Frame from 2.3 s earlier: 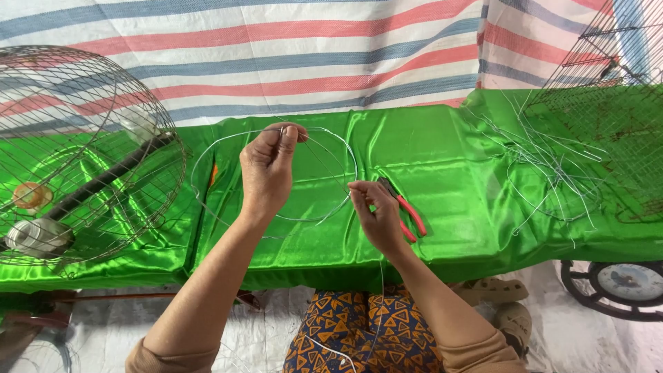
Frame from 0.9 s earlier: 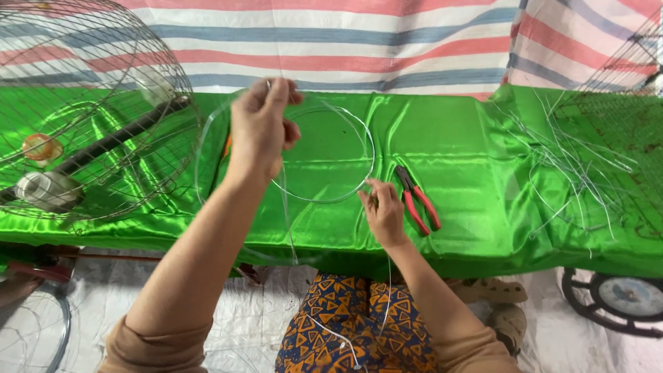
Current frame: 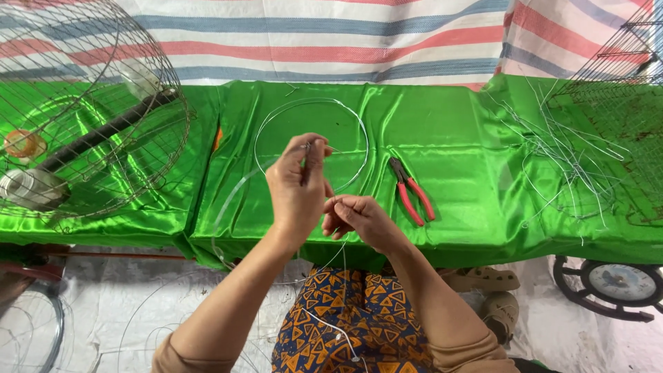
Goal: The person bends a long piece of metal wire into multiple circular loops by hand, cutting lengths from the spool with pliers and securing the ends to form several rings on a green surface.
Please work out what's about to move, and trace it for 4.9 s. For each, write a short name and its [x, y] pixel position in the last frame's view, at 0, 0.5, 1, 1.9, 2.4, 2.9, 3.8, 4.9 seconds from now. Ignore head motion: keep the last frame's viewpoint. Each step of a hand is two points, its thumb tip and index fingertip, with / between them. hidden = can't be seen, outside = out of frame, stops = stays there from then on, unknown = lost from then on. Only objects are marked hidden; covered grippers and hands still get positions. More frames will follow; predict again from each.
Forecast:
red-handled cutting pliers: [408, 189] [408, 189] [408, 189] [408, 189] [408, 189] [408, 189] [393, 191] [404, 248]
long wire with looped end: [285, 197] [240, 140] [312, 156] [324, 169] stops
left hand: [317, 143]/[329, 145] [234, 67]/[249, 74] [329, 94]/[337, 104] [309, 154]/[306, 146] [142, 321]/[144, 296] [164, 324]/[176, 293] [164, 309]/[169, 293] [205, 300]/[217, 290]
right hand: [335, 205]/[321, 210] [393, 203]/[387, 195] [411, 206]/[413, 196] [413, 218]/[422, 208] [407, 214]/[418, 203] [350, 180]/[349, 169] [394, 215]/[407, 201] [426, 308]/[411, 284]

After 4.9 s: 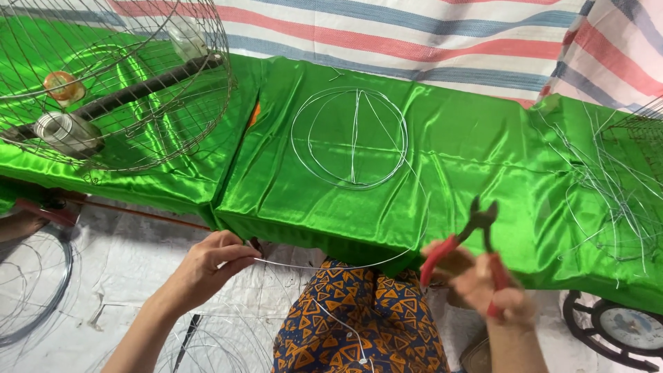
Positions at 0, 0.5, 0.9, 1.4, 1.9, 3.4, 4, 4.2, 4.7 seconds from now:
red-handled cutting pliers: [471, 243] [336, 312] [338, 299] [336, 300] [337, 297] [348, 304] [353, 304] [357, 305] [359, 304]
left hand: [249, 263]/[260, 255] [270, 257]/[274, 258] [281, 259]/[285, 259] [285, 260]/[286, 264] [292, 262]/[297, 261] [308, 268]/[311, 268] [310, 271]/[317, 267] [313, 271]/[318, 270] [314, 269]/[320, 272]
right hand: [486, 305]/[477, 279] [356, 353]/[332, 337] [349, 337]/[353, 331] [347, 339]/[335, 328] [342, 329]/[348, 323] [354, 337]/[339, 294] [356, 336]/[343, 301] [369, 343]/[338, 308] [359, 328]/[354, 322]

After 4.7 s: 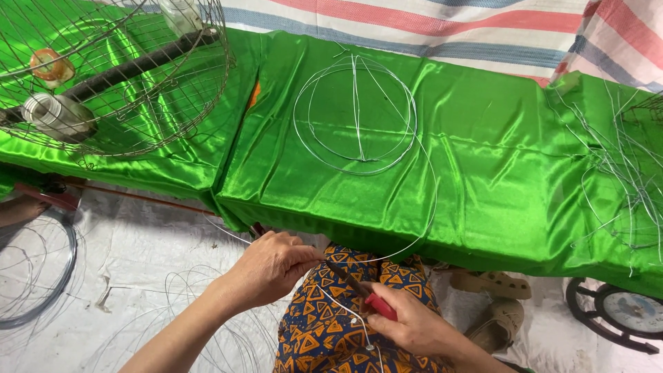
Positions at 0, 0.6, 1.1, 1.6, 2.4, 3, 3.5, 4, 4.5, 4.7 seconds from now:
red-handled cutting pliers: [366, 294] [353, 275] [365, 300] [383, 300] [382, 306] [396, 293] [400, 301] [407, 294] [423, 254] [423, 253]
long wire with looped end: [368, 132] [375, 127] [374, 119] [348, 97] [334, 109] [285, 110] [294, 120] [284, 122] [276, 105] [282, 92]
left hand: [320, 259]/[326, 262] [312, 252]/[310, 264] [330, 266]/[334, 267] [354, 253]/[350, 260] [355, 261]/[349, 264] [375, 244]/[366, 249] [376, 246]/[381, 251] [382, 241]/[375, 237] [391, 256]/[388, 253] [411, 242]/[424, 222]
right hand: [365, 318]/[360, 312] [365, 290]/[361, 266] [367, 325]/[354, 316] [378, 316]/[366, 311] [383, 336]/[369, 328] [386, 301]/[386, 308] [393, 317]/[378, 301] [400, 310]/[390, 298] [413, 264]/[404, 238] [406, 267]/[401, 241]

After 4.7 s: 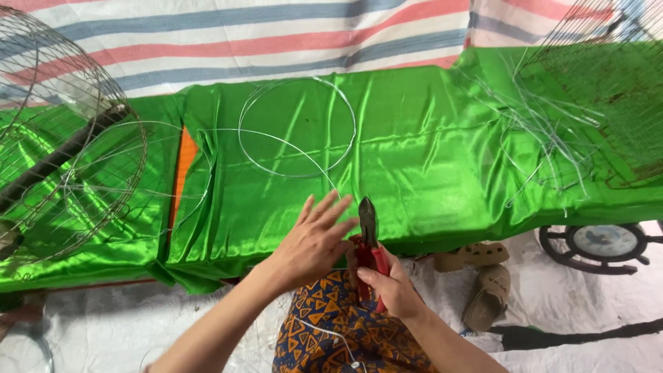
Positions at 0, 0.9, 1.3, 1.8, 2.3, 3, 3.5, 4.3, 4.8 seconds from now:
red-handled cutting pliers: [370, 249] [405, 287] [403, 285] [404, 284] [390, 261] [379, 300] [406, 284] [394, 298] [403, 279]
long wire with looped end: [192, 145] [224, 118] [223, 119] [220, 120] [213, 194] [215, 165] [260, 183] [267, 207] [254, 197]
left hand: [351, 244]/[360, 221] [370, 224]/[365, 215] [373, 224]/[359, 212] [375, 224]/[360, 215] [346, 220]/[348, 224] [368, 281]/[355, 277] [374, 237]/[353, 232] [361, 261]/[350, 260] [361, 234]/[331, 243]
right hand: [358, 267]/[349, 244] [399, 308]/[380, 273] [397, 303]/[378, 273] [396, 299]/[377, 290] [384, 269]/[383, 268] [377, 308]/[362, 288] [401, 306]/[397, 299] [386, 308]/[380, 302] [402, 302]/[391, 292]

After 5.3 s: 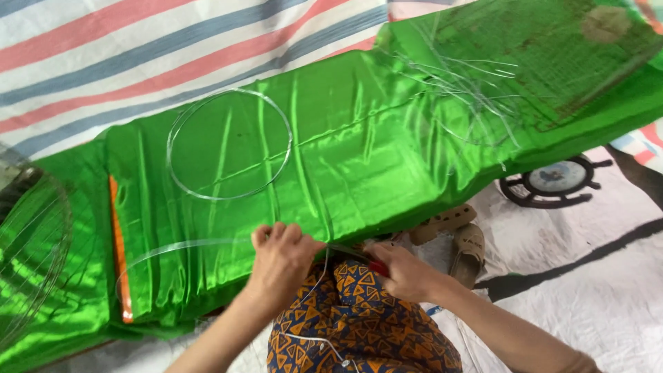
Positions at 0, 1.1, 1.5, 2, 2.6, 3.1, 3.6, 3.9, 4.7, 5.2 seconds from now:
red-handled cutting pliers: [368, 261] [358, 255] [336, 297] [354, 242] [332, 292] [340, 233] [334, 275] [337, 237] [333, 260] [342, 255]
long wire with looped end: [192, 245] [186, 258] [192, 273] [182, 255] [203, 296] [184, 277] [211, 271] [173, 263] [175, 257] [175, 258]
left hand: [316, 246]/[306, 249] [312, 252]/[309, 259] [300, 259]/[291, 273] [312, 244]/[309, 246] [296, 257]/[296, 269] [311, 236]/[308, 246] [301, 239]/[293, 252] [284, 229]/[277, 240] [272, 239]/[254, 252] [274, 242]/[258, 256]
right hand: [375, 273]/[364, 267] [368, 270]/[362, 253] [324, 316]/[310, 310] [363, 252]/[360, 240] [334, 323]/[316, 322] [366, 242]/[355, 228] [344, 309]/[320, 306] [358, 251]/[343, 235] [340, 289]/[326, 284] [349, 271]/[342, 272]

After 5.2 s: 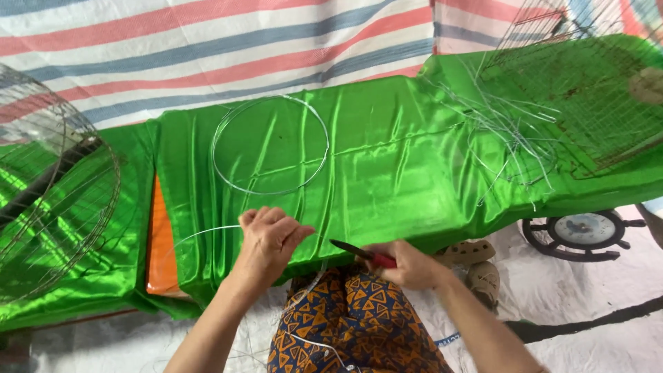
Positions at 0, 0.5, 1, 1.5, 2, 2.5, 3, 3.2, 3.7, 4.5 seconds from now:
red-handled cutting pliers: [371, 256] [355, 283] [334, 286] [337, 284] [338, 272] [342, 273] [374, 280] [358, 279] [352, 263] [352, 283]
long wire with looped end: [221, 228] [193, 238] [199, 260] [201, 259] [203, 236] [205, 243] [291, 263] [224, 269] [217, 274] [290, 268]
left hand: [311, 231]/[293, 241] [288, 231]/[271, 237] [295, 235]/[275, 249] [298, 240]/[279, 253] [284, 250]/[294, 245] [301, 245]/[283, 250] [288, 264]/[291, 265] [299, 255]/[305, 250] [307, 247]/[288, 270] [288, 270]/[288, 288]
right hand: [376, 272]/[368, 273] [357, 310]/[326, 276] [339, 311]/[305, 287] [339, 305]/[312, 286] [349, 291]/[337, 259] [343, 291]/[327, 273] [379, 311]/[356, 305] [357, 303]/[334, 291] [352, 288]/[335, 271] [359, 307]/[336, 301]

